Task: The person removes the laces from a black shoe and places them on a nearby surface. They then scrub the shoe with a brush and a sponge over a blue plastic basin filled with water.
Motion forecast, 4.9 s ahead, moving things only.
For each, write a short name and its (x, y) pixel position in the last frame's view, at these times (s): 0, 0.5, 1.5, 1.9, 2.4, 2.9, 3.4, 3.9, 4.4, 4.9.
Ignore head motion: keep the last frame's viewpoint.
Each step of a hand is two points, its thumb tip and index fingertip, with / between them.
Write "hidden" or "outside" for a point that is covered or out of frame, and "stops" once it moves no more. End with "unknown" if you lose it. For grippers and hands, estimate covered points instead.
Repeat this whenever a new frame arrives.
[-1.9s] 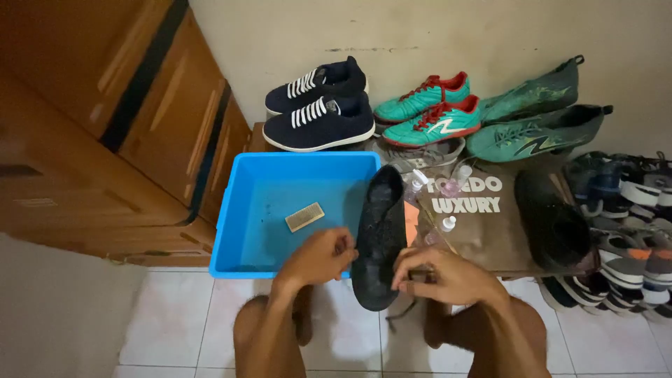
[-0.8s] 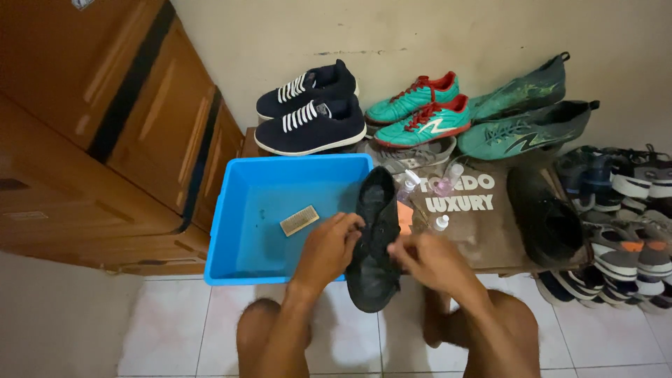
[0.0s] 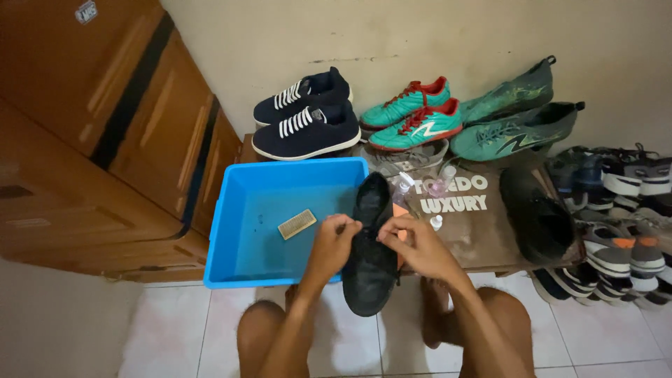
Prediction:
black shoelace: (370, 233) (347, 225) (353, 218) (346, 214) (333, 226) (333, 226) (384, 233) (388, 230) (413, 212) (377, 238)
left hand: (357, 222)/(353, 238) (312, 226)/(331, 216) (351, 224)/(366, 224) (346, 217)/(360, 218) (327, 209)/(339, 198) (323, 206)/(344, 202) (374, 250)/(374, 205) (370, 249)/(379, 217) (371, 249)/(372, 202) (348, 237)/(366, 221)
right hand: (382, 237)/(381, 238) (386, 228)/(388, 232) (384, 231)/(384, 231) (387, 228)/(391, 236) (394, 228)/(395, 229) (386, 230)/(388, 229) (394, 218)/(391, 225) (406, 226)/(404, 227) (447, 208)/(435, 207) (399, 234)/(400, 232)

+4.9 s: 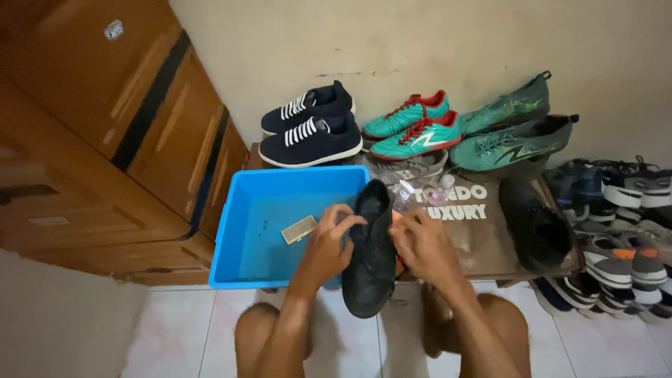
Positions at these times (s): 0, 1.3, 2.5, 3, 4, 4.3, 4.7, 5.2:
black shoelace: (376, 242) (364, 238) (391, 244) (368, 239) (365, 244) (394, 246) (379, 257) (375, 247)
left hand: (347, 240)/(365, 224) (360, 262)/(366, 221) (367, 264)/(367, 223) (367, 262)/(368, 221) (365, 261)/(367, 222) (367, 261)/(368, 222) (362, 258)/(367, 224) (366, 261)/(362, 242)
right hand: (397, 238)/(397, 236) (361, 247)/(368, 249) (407, 222)/(410, 228) (373, 228)/(379, 233) (365, 240)/(377, 241) (429, 211)/(428, 225) (386, 247)/(384, 242) (388, 242)/(388, 245)

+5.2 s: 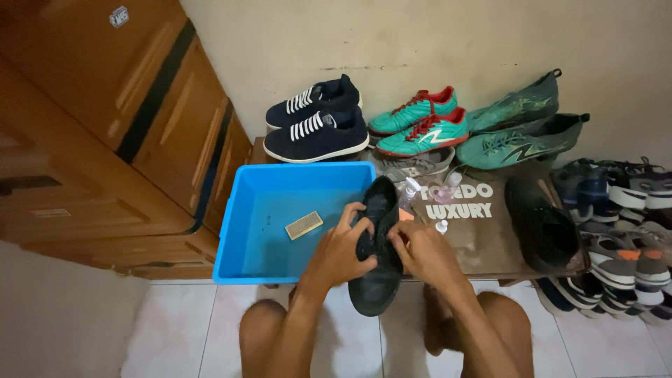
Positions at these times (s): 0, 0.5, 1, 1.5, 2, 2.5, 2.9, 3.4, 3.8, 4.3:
black shoelace: (384, 245) (379, 242) (380, 257) (382, 275) (374, 303) (377, 273) (374, 280) (380, 271) stops
left hand: (374, 258)/(371, 239) (376, 257)/(368, 241) (368, 237)/(367, 240) (366, 239)/(365, 243) (368, 248)/(361, 252) (360, 221)/(360, 235) (365, 223)/(359, 240) (364, 222)/(361, 237) (362, 221)/(359, 234) (367, 249)/(361, 246)
right hand: (397, 240)/(396, 243) (382, 245)/(381, 239) (385, 261)/(395, 258) (395, 276)/(399, 281) (387, 296)/(379, 298) (387, 250)/(384, 246) (384, 250)/(387, 250) (381, 246)/(385, 239) (405, 253)/(396, 248) (389, 251)/(394, 249)

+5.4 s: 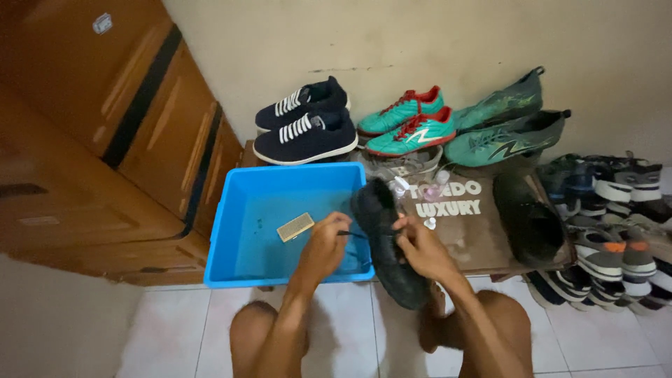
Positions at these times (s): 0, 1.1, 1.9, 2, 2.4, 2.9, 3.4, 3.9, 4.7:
black shoe: (386, 244) (369, 243) stops
black shoelace: (355, 235) (371, 242) (371, 239) (372, 239) (415, 222) (377, 242) (378, 243) (363, 246) (374, 245)
left hand: (344, 228)/(344, 245) (364, 260)/(361, 226) (369, 266)/(361, 226) stops
right hand: (400, 241)/(393, 229) (380, 239)/(387, 237) (381, 253)/(388, 245) (381, 257)/(387, 248) (465, 197)/(450, 201) (385, 247)/(389, 247) (416, 256)/(415, 283) (365, 257)/(366, 251) (386, 250)/(390, 250)

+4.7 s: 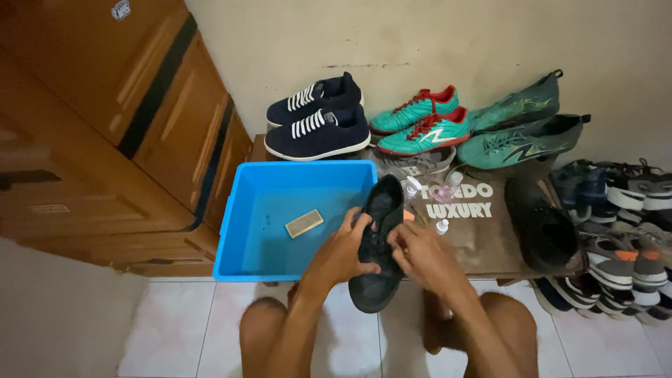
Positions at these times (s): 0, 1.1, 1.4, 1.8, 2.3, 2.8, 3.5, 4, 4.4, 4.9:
black shoelace: (383, 245) (400, 249) (416, 238) (381, 243) (385, 241) (378, 241) (385, 248) (374, 250) (389, 269) (380, 272)
right hand: (394, 250)/(398, 251) (411, 260)/(406, 267) (473, 219)/(461, 256) (399, 237)/(391, 216) (422, 210)/(414, 223) (381, 238)/(390, 234) (425, 229)/(420, 265) (377, 257)/(381, 255) (387, 244)/(390, 269) (396, 281)/(384, 291)

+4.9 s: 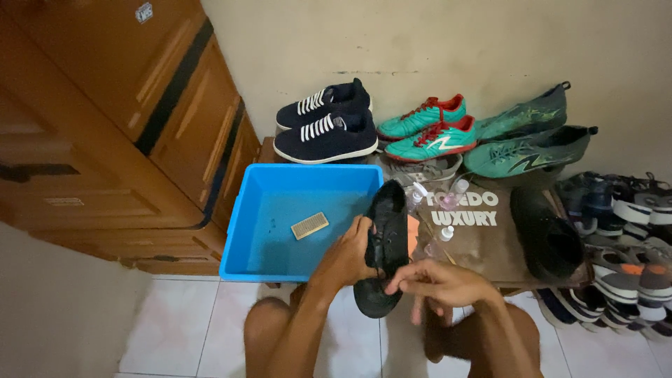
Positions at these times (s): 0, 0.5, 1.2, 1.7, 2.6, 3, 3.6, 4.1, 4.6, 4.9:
black shoelace: (385, 276) (384, 268) (380, 274) (380, 262) (379, 261) (384, 311) (379, 282) (388, 299) (399, 287) (385, 311)
left hand: (377, 278)/(372, 233) (386, 274)/(368, 237) (384, 269)/(370, 228) (384, 279)/(369, 238) (377, 272)/(370, 233) (374, 270)/(370, 231) (370, 270)/(369, 235) (366, 268)/(369, 233) (377, 273)/(368, 232) (371, 261)/(370, 233)
right hand: (401, 286)/(389, 295) (389, 266)/(384, 264) (417, 299)/(392, 305) (387, 270)/(392, 259) (387, 243)/(386, 240) (407, 321)/(395, 322) (393, 265)/(385, 255) (380, 252)/(386, 248) (403, 261)/(405, 268) (377, 296)/(383, 301)

